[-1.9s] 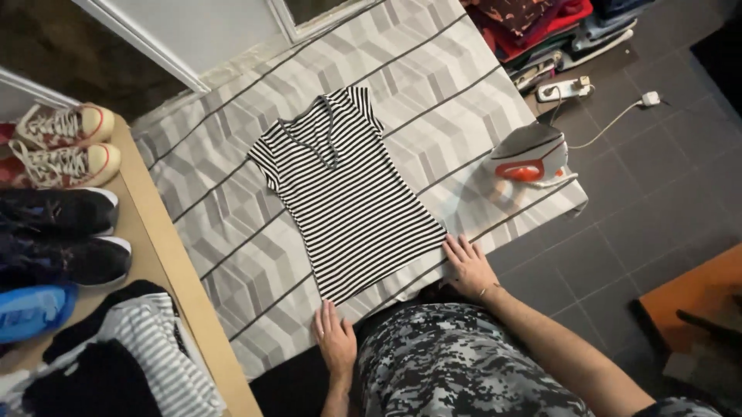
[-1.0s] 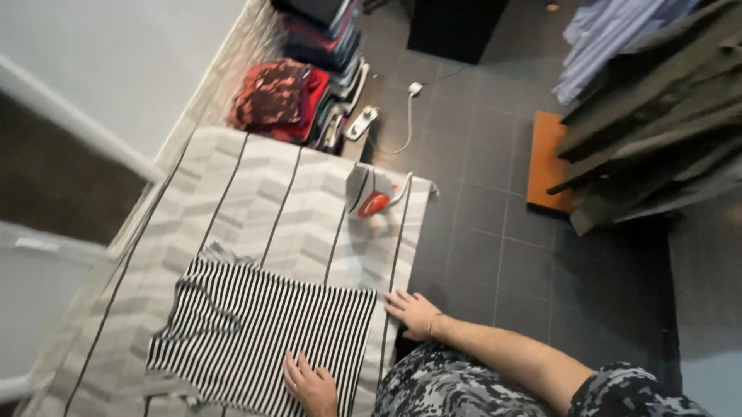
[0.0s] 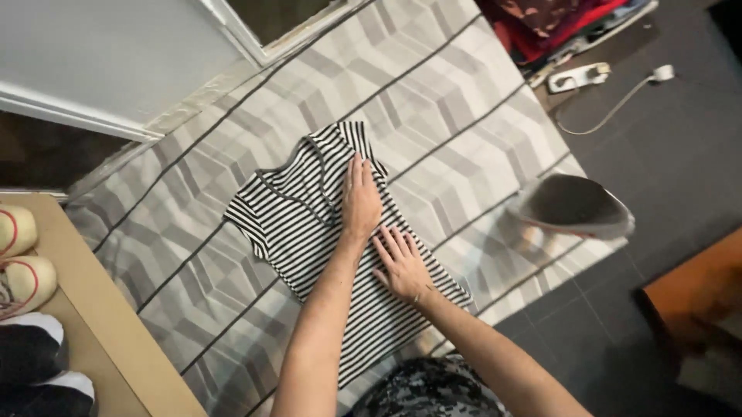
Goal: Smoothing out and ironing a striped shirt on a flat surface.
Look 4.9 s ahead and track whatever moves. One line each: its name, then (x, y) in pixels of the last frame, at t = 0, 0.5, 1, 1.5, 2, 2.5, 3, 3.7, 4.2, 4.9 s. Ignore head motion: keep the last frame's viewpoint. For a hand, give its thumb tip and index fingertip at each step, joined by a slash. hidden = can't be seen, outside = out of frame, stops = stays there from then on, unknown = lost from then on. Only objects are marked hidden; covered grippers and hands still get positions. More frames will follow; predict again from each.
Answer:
black and white striped V-neck shirt: (342, 255) (350, 223) (349, 227) (350, 234) (348, 233) (345, 233) (343, 242) (356, 244) stops
left hand: (366, 183)/(366, 159) (360, 114)/(359, 118) (308, 165)/(304, 158) (268, 161)/(262, 145) (252, 178)/(242, 184) (238, 208)/(221, 211) (257, 221)/(252, 222) (247, 147)/(274, 153) (131, 230)/(106, 212) unknown
right hand: (374, 269)/(373, 237) (374, 261)/(374, 229) (376, 258)/(376, 227) (376, 259)/(376, 229) (325, 142)/(320, 111) (324, 177)/(322, 142) (335, 199)/(329, 161) (445, 387)/(448, 391) outside/(706, 200) outside

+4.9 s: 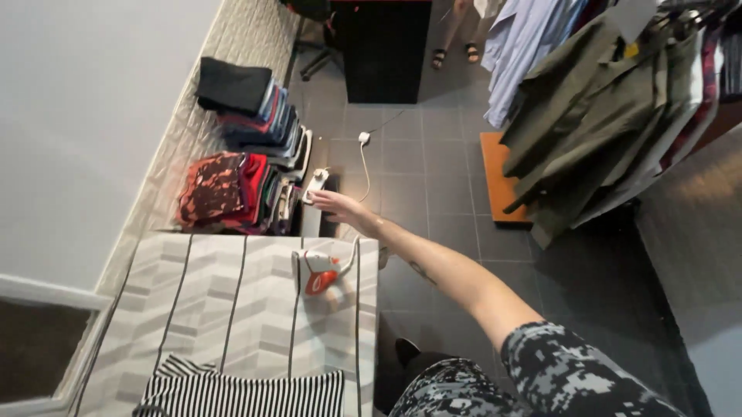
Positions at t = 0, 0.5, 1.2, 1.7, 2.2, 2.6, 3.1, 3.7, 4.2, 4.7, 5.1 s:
orange and white iron: (319, 272) (319, 272) (319, 259) (314, 275) outside outside outside outside outside outside outside
right hand: (327, 194)/(310, 190) (472, 345)/(480, 348) (340, 271)/(336, 253) (333, 275)/(328, 266) outside outside outside outside/(258, 394) outside outside outside

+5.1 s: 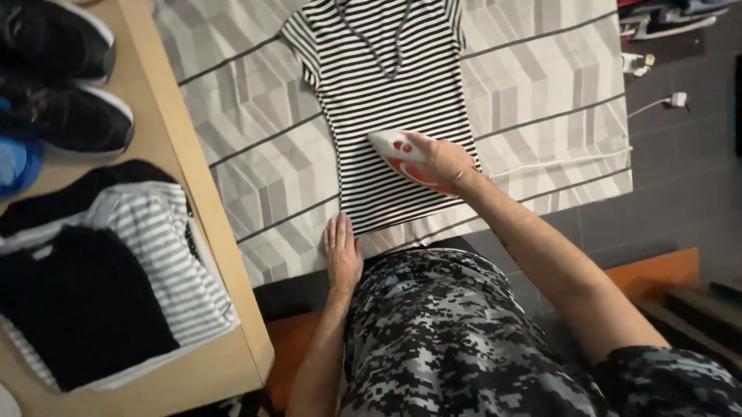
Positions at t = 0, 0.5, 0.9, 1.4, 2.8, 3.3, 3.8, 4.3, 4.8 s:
orange and white iron: (415, 161) (416, 198) (443, 181) (455, 133) (438, 56) (437, 82) (444, 15) (436, 4) (435, 34)
left hand: (360, 239)/(349, 219) (352, 243)/(350, 230) (363, 208)/(367, 200) (384, 199)/(375, 173) (385, 156)/(374, 137) outside outside outside outside
right hand: (406, 168)/(406, 138) (407, 219)/(391, 194) (438, 180)/(443, 149) (451, 127)/(470, 113) (434, 47)/(448, 33) (435, 76)/(448, 59) (434, 14)/outside outside (428, 33)/(450, 17)

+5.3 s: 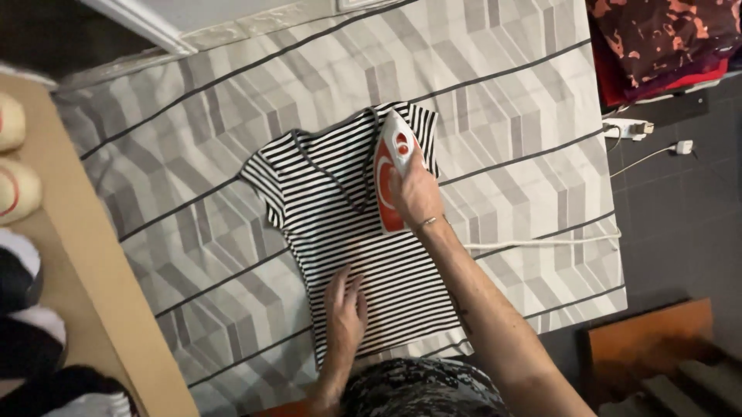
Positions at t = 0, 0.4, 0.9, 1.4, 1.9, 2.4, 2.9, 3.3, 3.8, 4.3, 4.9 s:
orange and white iron: (399, 171) (394, 278) (378, 300) (380, 327) (379, 388) (358, 321) (343, 384) (359, 341) (346, 280) (327, 257) (300, 234)
left hand: (358, 289)/(361, 273) (350, 332)/(343, 311) (337, 369)/(337, 349) (306, 372)/(310, 359) (323, 357)/(315, 357) (319, 362)/(316, 361) (280, 363)/(284, 351) (297, 332)/(297, 326) (286, 220)/(272, 214) (281, 219)/(276, 220) (265, 200)/(263, 211)
right hand: (396, 169)/(413, 143) (383, 286)/(402, 248) (364, 315)/(373, 269) (376, 349)/(363, 319) (373, 399)/(371, 356) (352, 326)/(354, 292) (341, 403)/(328, 368) (356, 345)/(365, 311) (340, 280)/(353, 251) (317, 257)/(329, 225) (289, 234)/(303, 203)

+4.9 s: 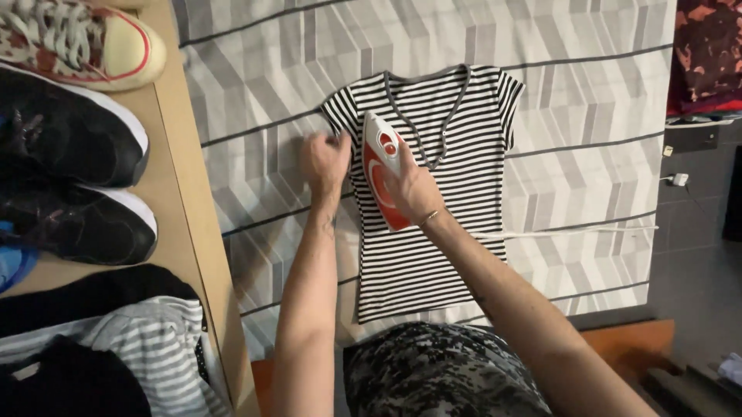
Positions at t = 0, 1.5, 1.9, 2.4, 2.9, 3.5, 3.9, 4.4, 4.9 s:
orange and white iron: (388, 171) (435, 240) (411, 255) (398, 235) (402, 286) (458, 279) (450, 238) (444, 311) (446, 285)
left hand: (347, 135)/(339, 147) (358, 259)/(346, 261) (364, 304)/(361, 314) (362, 311)/(359, 317) (364, 315)/(363, 320) (359, 319)/(355, 320) (358, 323)/(355, 324) (358, 321)/(354, 323) (357, 316)/(351, 320)
right hand: (381, 168)/(395, 142) (414, 253)/(422, 212) (408, 273)/(408, 234) (395, 239)/(404, 205) (383, 294)/(385, 251) (442, 281)/(449, 242) (441, 243)/(445, 206) (436, 330)/(428, 296) (434, 300)/(432, 264)

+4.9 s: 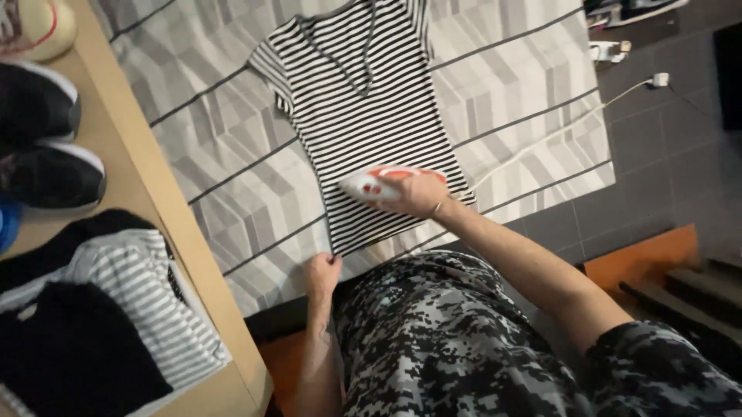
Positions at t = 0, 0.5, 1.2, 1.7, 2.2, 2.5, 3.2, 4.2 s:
orange and white iron: (391, 189) (410, 215) (403, 89) (417, 150) (446, 180) (429, 146) (447, 198) (386, 232)
left hand: (340, 258)/(336, 264) (347, 223)/(339, 203) (366, 233)/(359, 208) (362, 239)/(360, 211) (364, 239)/(361, 211) (364, 239)/(360, 213) (364, 240)/(360, 216) (321, 281)/(332, 280)
right hand: (380, 203)/(376, 174) (403, 213)/(408, 184) (400, 78)/(413, 70) (414, 146)/(426, 122) (440, 178)/(454, 156) (425, 137)/(439, 121) (437, 200)/(451, 173) (375, 256)/(369, 228)

